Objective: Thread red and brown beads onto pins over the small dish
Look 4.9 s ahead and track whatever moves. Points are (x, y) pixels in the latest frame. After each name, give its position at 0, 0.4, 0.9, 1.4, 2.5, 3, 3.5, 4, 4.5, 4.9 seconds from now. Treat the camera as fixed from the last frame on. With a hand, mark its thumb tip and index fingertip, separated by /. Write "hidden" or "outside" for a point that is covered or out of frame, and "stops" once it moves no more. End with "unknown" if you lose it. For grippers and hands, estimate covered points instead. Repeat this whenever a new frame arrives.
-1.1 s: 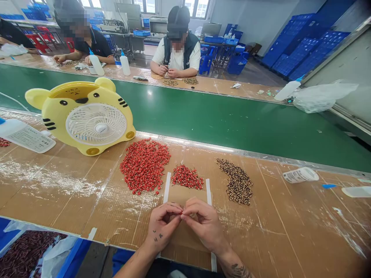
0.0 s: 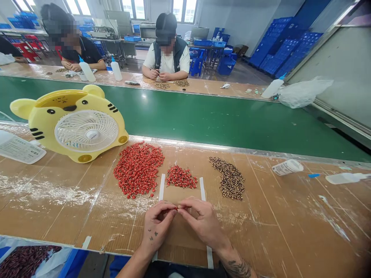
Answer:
red bead: (177, 208) (185, 183) hidden hidden hidden hidden hidden hidden hidden hidden
left hand: (174, 209)/(177, 209) (183, 184)/(189, 185) (151, 198)/(155, 194) (157, 201)/(161, 203) (174, 206)/(175, 204) (176, 207)/(176, 204) (177, 209)/(179, 207) stops
right hand: (182, 208)/(179, 207) (208, 187)/(204, 187) (196, 201)/(193, 199) (190, 204)/(188, 206) (189, 206)/(190, 212) (188, 206)/(190, 212) (197, 203)/(196, 209) (192, 202)/(193, 210) (194, 201)/(202, 214) (214, 183)/(211, 186)

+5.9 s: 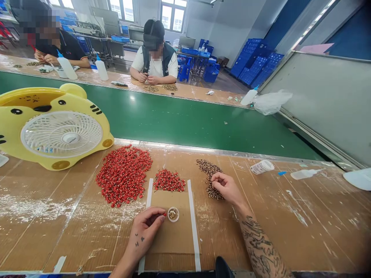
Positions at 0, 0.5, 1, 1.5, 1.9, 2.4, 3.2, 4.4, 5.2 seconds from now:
red bead: (166, 214) (165, 215) (164, 219) (164, 219) (165, 220) (165, 223) (172, 227) hidden hidden
brown-gold bead: (212, 183) (191, 203) (170, 217) (165, 218) (166, 220) (166, 223) hidden hidden hidden
left hand: (164, 215)/(166, 213) (163, 216)/(166, 214) (163, 221)/(165, 218) (163, 221)/(166, 219) (163, 222)/(166, 221) (163, 226)/(167, 225) (169, 231)/(173, 231) (146, 205)/(149, 203) (160, 210)/(157, 208)
right hand: (213, 182)/(212, 183) (191, 204)/(192, 206) (172, 220)/(169, 221) (168, 220)/(162, 222) (167, 220)/(163, 224) (166, 223)/(163, 229) (171, 231)/(168, 231) (177, 210)/(175, 207) (176, 214)/(175, 216)

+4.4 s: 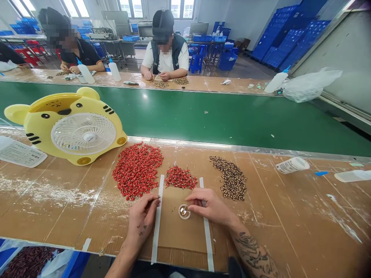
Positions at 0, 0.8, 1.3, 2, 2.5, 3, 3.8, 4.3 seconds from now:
red bead: hidden (169, 206) (171, 210) (172, 208) (173, 208) (173, 209) stops
left hand: (156, 201)/(159, 199) (170, 206)/(167, 204) (171, 209)/(168, 206) (172, 209)/(170, 205) (174, 210)/(174, 206) (175, 211)/(174, 208) stops
right hand: (188, 207)/(186, 204) (186, 212)/(186, 213) (186, 211)/(189, 214) (186, 211)/(192, 216) (187, 209)/(191, 214) (192, 207)/(192, 211) (187, 207)/(187, 210) (186, 203)/(195, 214)

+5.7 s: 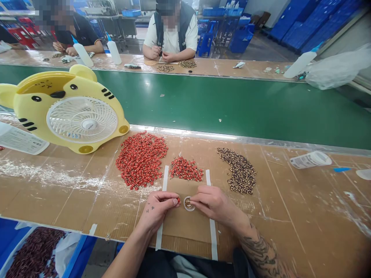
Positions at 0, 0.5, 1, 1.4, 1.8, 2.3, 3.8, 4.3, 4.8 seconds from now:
brown-gold bead: hidden hidden hidden hidden hidden hidden (203, 193) (186, 205) (184, 205)
left hand: (180, 201)/(180, 198) (178, 198)/(178, 195) (179, 199)/(178, 197) (181, 200)/(180, 198) (180, 200)/(180, 199) (180, 200)/(178, 198) (179, 201)/(179, 199) (181, 205)/(183, 205) (181, 206)/(183, 206)
right hand: (192, 201)/(193, 205) (191, 202)/(196, 208) (195, 204)/(198, 210) (195, 200)/(194, 204) (191, 200)/(193, 205) (203, 192)/(207, 196) (206, 194)/(203, 197) (189, 205)/(186, 210) (188, 207)/(185, 210)

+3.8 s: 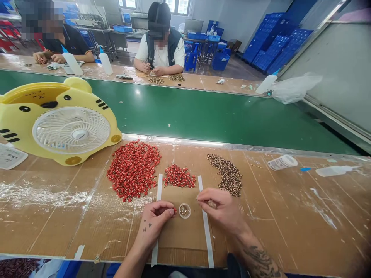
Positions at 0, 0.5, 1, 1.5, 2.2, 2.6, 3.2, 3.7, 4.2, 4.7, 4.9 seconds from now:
red bead: (174, 209) (177, 213) (178, 213) (179, 214) (180, 215) (180, 215) hidden hidden hidden hidden hidden
red bead: hidden hidden hidden hidden hidden hidden hidden hidden hidden (161, 196) (169, 202)
brown-gold bead: (197, 199) (182, 213) (180, 213) (181, 214) (181, 215) (181, 216) hidden hidden hidden hidden hidden
left hand: (175, 209)/(175, 207) (177, 214)/(178, 213) (177, 214)/(179, 214) (178, 215)/(179, 215) (179, 216)/(179, 217) (179, 218)/(180, 217) (184, 177)/(189, 179) (152, 183)/(156, 183) (155, 186)/(158, 187) (159, 195)/(160, 196) (168, 202)/(170, 200)
right hand: (200, 200)/(197, 203) (185, 212)/(182, 218) (184, 215)/(181, 218) (184, 213)/(182, 219) (183, 215)/(179, 215) (183, 216)/(179, 216) (211, 185)/(207, 186) (199, 195)/(196, 198) (192, 201)/(189, 203) (182, 203)/(180, 202) (182, 203)/(181, 205)

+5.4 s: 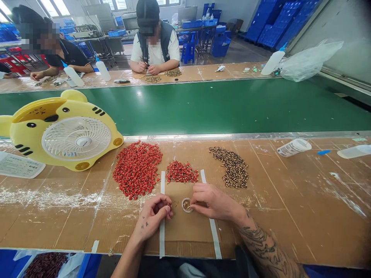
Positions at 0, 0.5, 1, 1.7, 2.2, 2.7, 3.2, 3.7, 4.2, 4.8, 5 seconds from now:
red bead: (170, 206) (176, 206) (177, 206) (178, 205) (177, 205) (176, 205) (176, 205) (176, 205) (177, 205) (180, 207) (181, 209)
left hand: (172, 205)/(171, 206) (175, 208)/(177, 207) (175, 206)/(178, 205) (178, 206)/(179, 205) (177, 207)/(179, 205) (176, 206)/(177, 204) (177, 207)/(177, 205) (175, 206)/(177, 204) (176, 206)/(178, 205) (179, 210)/(184, 208) (179, 210)/(184, 209)
right hand: (191, 204)/(194, 208) (190, 201)/(194, 206) (189, 201)/(193, 206) (193, 198)/(195, 203) (188, 201)/(193, 206) (192, 196)/(205, 205) (221, 167)/(217, 166) (222, 165)/(220, 168) (185, 204)/(184, 207) (183, 208)/(182, 212) (182, 209)/(181, 212)

